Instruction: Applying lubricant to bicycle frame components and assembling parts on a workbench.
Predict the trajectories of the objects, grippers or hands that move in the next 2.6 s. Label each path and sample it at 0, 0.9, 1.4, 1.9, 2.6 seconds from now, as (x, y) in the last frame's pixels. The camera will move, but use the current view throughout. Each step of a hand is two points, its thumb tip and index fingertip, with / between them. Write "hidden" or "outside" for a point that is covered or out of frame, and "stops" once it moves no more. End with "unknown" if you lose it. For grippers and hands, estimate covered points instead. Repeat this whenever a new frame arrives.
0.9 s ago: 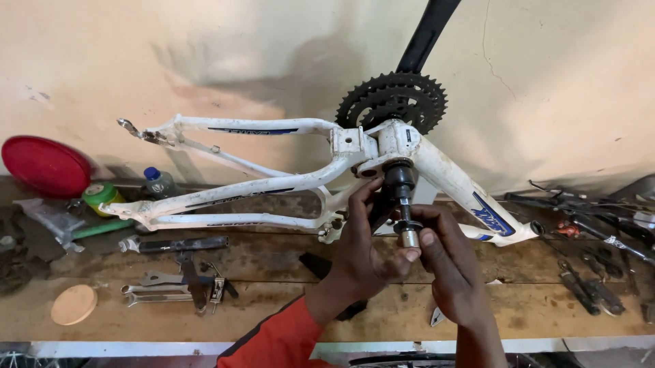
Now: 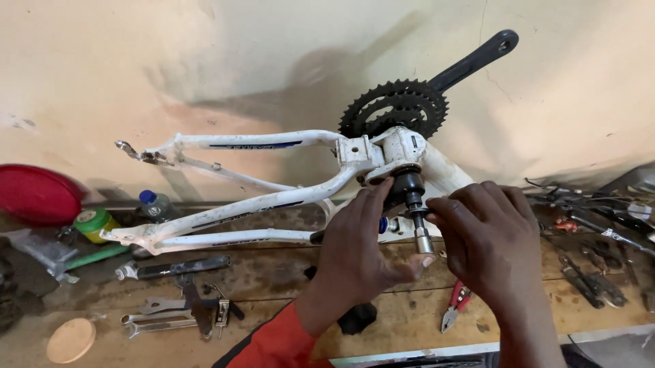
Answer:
right hand: (432, 211)/(432, 207) (409, 229)/(405, 220) (433, 209)/(432, 201) (408, 220)/(403, 202) (426, 204)/(429, 209)

